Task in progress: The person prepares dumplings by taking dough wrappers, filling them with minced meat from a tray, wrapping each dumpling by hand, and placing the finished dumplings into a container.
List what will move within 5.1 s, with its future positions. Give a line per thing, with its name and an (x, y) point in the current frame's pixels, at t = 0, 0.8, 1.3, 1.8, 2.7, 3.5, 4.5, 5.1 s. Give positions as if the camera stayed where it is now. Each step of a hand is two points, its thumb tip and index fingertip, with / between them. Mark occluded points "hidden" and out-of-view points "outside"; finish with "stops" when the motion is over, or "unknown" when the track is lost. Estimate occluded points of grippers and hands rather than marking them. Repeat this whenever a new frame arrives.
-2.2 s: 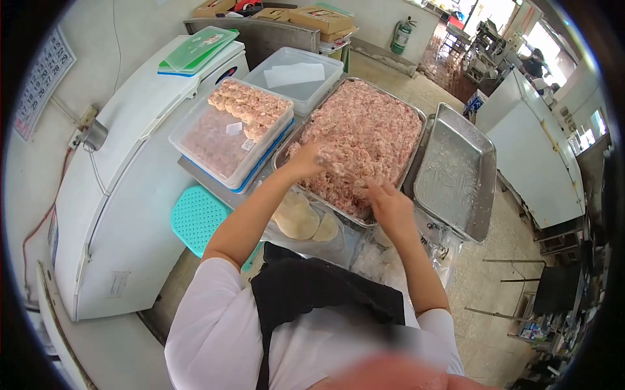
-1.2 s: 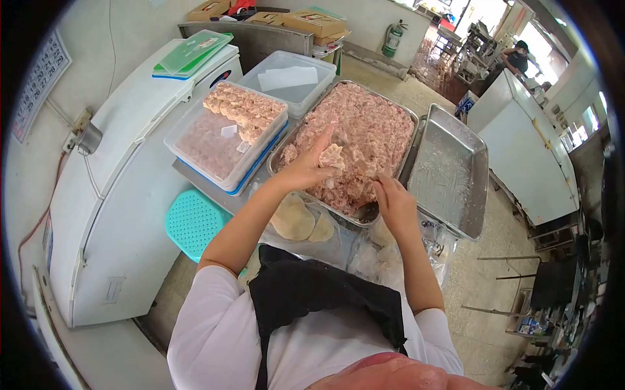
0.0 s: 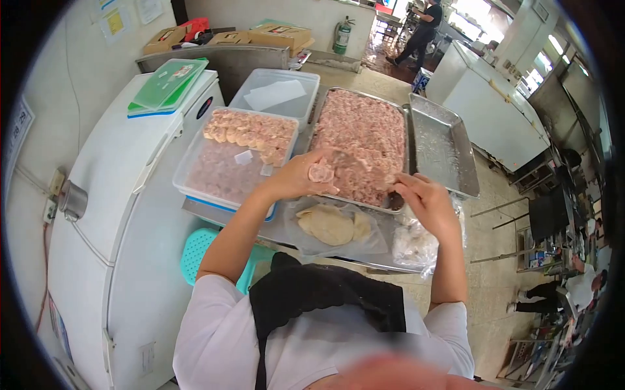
metal filling spreader: (383, 178) (364, 220) (374, 196) (376, 183) (383, 195) (363, 190) (361, 170) (395, 177)
meat dumpling in round wrapper: (320, 173) (245, 151) (259, 153) stops
meat dumpling in round wrapper: hidden hidden hidden (344, 226) (329, 202) (330, 216) (338, 165) (354, 144)
left hand: (338, 187)/(331, 167) (248, 160)/(244, 137) (265, 159)/(264, 130) (342, 226)/(349, 213) (324, 194)/(328, 192) (333, 212)/(338, 211) (314, 142)/(337, 146) (359, 155)/(353, 134)
right hand: (395, 189)/(396, 180) (370, 240)/(367, 237) (386, 217)/(382, 222) (380, 187)/(386, 191) (387, 195)/(393, 198) (374, 191)/(376, 195) (380, 194)/(380, 189) (403, 178)/(396, 180)

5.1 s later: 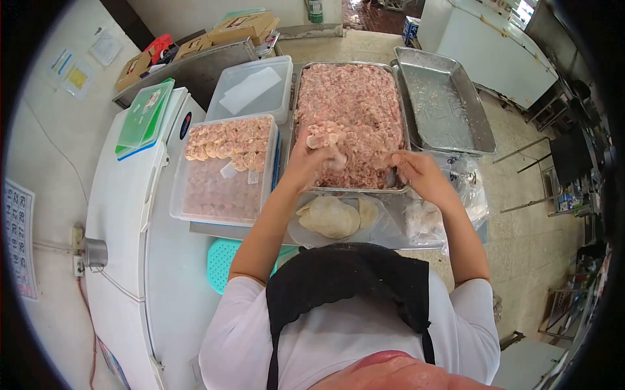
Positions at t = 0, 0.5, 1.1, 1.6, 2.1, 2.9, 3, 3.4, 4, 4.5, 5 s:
metal filling spreader: (385, 161) (377, 175) (406, 156) (367, 173) (305, 184) (365, 184) (368, 183) (394, 177) (391, 180) (390, 178) (388, 175)
meat dumpling in round wrapper: (322, 137) (355, 173) (345, 160) (330, 168) (248, 180) (226, 162) stops
meat dumpling in round wrapper: hidden hidden hidden hidden hidden hidden hidden (333, 220) (354, 215) (321, 174) (322, 160)
left hand: (333, 146)/(326, 120) (365, 183)/(365, 165) (357, 169)/(346, 143) (346, 179)/(338, 158) (265, 196)/(263, 178) (232, 167)/(224, 139) (233, 168)/(228, 141) (323, 203)/(324, 190) (365, 211)/(364, 205) (299, 176)/(310, 165) (305, 155)/(316, 151)
right hand: (393, 161)/(388, 163) (397, 179)/(391, 173) (417, 161)/(416, 158) (394, 181)/(391, 169) (323, 194)/(325, 183) (372, 203)/(371, 198) (382, 196)/(383, 189) (394, 183)/(400, 184) (406, 177)/(413, 181) (402, 176)/(409, 179) (395, 179)/(405, 179)

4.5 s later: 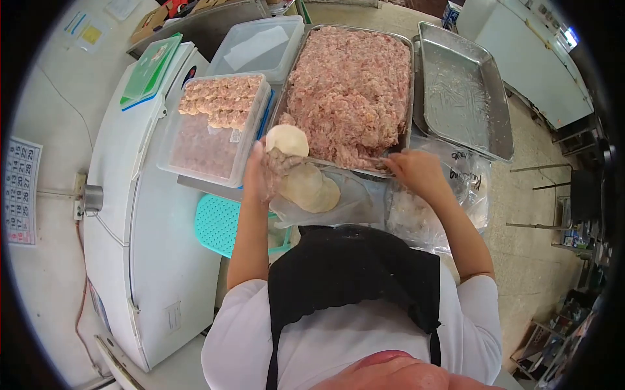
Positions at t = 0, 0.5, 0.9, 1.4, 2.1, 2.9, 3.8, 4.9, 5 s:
metal filling spreader: (375, 159) (375, 156) (370, 150) (346, 132) (341, 122) (342, 117) (357, 128) (376, 139) (383, 130)
meat dumpling in round wrapper: (287, 142) (287, 129) (287, 114) (308, 145) (315, 137) (308, 112) (286, 97) (318, 119) (310, 124)
left hand: (264, 142)/(282, 132) (272, 120)/(288, 117) (283, 101)/(296, 98) (318, 134)/(325, 130) (313, 127)/(330, 120) (286, 98)/(309, 94) (277, 88)/(293, 77) (325, 135)/(320, 107) (328, 135)/(324, 100)
right hand: (389, 160)/(398, 165) (381, 162)/(394, 164) (377, 154)/(375, 158) (344, 138)/(341, 140) (333, 134)/(331, 134) (345, 133)/(349, 129) (365, 130)/(364, 130) (394, 149)/(395, 141) (403, 149)/(403, 141)

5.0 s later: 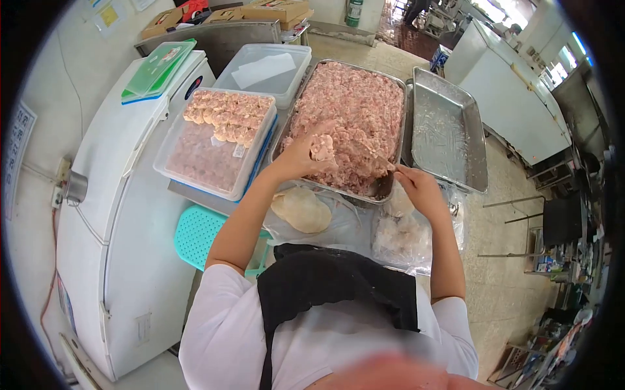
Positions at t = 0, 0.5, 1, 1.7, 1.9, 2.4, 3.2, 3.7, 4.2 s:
metal filling spreader: (381, 160) (356, 170) (327, 176) (321, 176) (321, 180) (368, 176) (380, 189) (384, 178) (360, 181)
meat dumpling in round wrapper: (321, 148) (328, 157) (303, 161) (205, 132) (213, 130) stops
meat dumpling in round wrapper: hidden hidden hidden hidden hidden (308, 212) (308, 212) (297, 194) (313, 214)
left hand: (336, 160)/(336, 129) (341, 172)/(334, 154) (314, 178)/(313, 159) (207, 140)/(198, 113) (213, 138)/(208, 109) (247, 173)/(252, 153) (304, 203)/(299, 200) (293, 181)/(301, 176) (312, 215)/(316, 208)
right hand: (397, 177)/(397, 171) (379, 182)/(379, 170) (347, 194)/(348, 181) (324, 194)/(326, 189) (323, 197)/(322, 196) (386, 180)/(395, 184) (402, 192)/(407, 194) (406, 182)/(408, 182) (364, 190)/(366, 191)

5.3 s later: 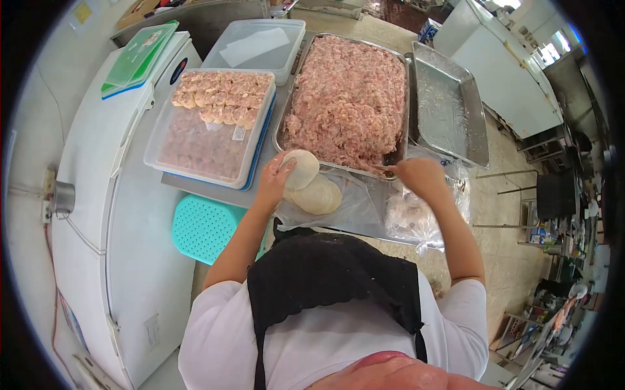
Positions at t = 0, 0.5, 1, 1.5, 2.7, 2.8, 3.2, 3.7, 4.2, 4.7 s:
metal filling spreader: (381, 168) (379, 166) (385, 167) (366, 145) (377, 153) (391, 143) (400, 144) (388, 145) (332, 144) (274, 146)
meat dumpling in round wrapper: (300, 169) (322, 193) (311, 145) (325, 124) (348, 146) (343, 137) (352, 131) (343, 129) (293, 122) (225, 131)
left hand: (295, 162)/(297, 155) (321, 184)/(322, 174) (302, 135)/(306, 128) (297, 99)/(326, 101) (361, 157)/(363, 143) (359, 147)/(354, 133) (369, 142)/(360, 119) (355, 142)/(347, 128) (302, 143)/(307, 119) (228, 150)/(228, 124)
right hand: (396, 172)/(403, 174) (394, 165)/(399, 170) (397, 169)/(399, 170) (380, 160)/(384, 150) (399, 162)/(392, 152) (408, 155)/(403, 143) (417, 150)/(414, 144) (408, 164)/(409, 149) (352, 166)/(354, 153) (292, 161)/(296, 148)

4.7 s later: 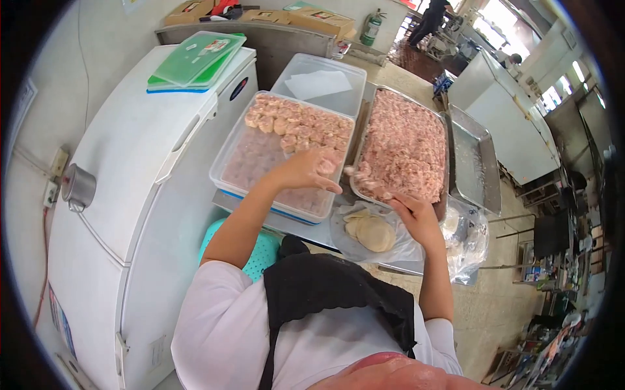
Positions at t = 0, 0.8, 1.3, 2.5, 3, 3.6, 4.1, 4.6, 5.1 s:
metal filling spreader: (376, 190) (409, 201) (437, 188) (431, 211) (431, 182) (431, 189) (455, 196) (430, 185) (425, 198)
meat dumpling in round wrapper: (326, 167) (277, 139) (285, 140) (285, 140) (285, 140) hidden hidden hidden hidden
meat dumpling in round wrapper: hidden (376, 233) (376, 233) (374, 201) (415, 166) (396, 168) (413, 176) (395, 159) (394, 168)
left hand: (335, 186)/(331, 161) (282, 144)/(281, 112) (385, 206)/(392, 185) (383, 196)/(381, 190) (402, 146)/(429, 153) (393, 139)/(406, 146) (428, 193)/(439, 174) (408, 173)/(411, 162) (409, 186)/(413, 180)
right hand: (394, 205)/(394, 194) (420, 224)/(413, 229) (444, 190)/(445, 193) (440, 211)/(437, 216) (437, 196)/(434, 189) (441, 210)/(440, 199) (464, 220)/(458, 211) (437, 210)/(437, 199) (428, 213)/(426, 202)

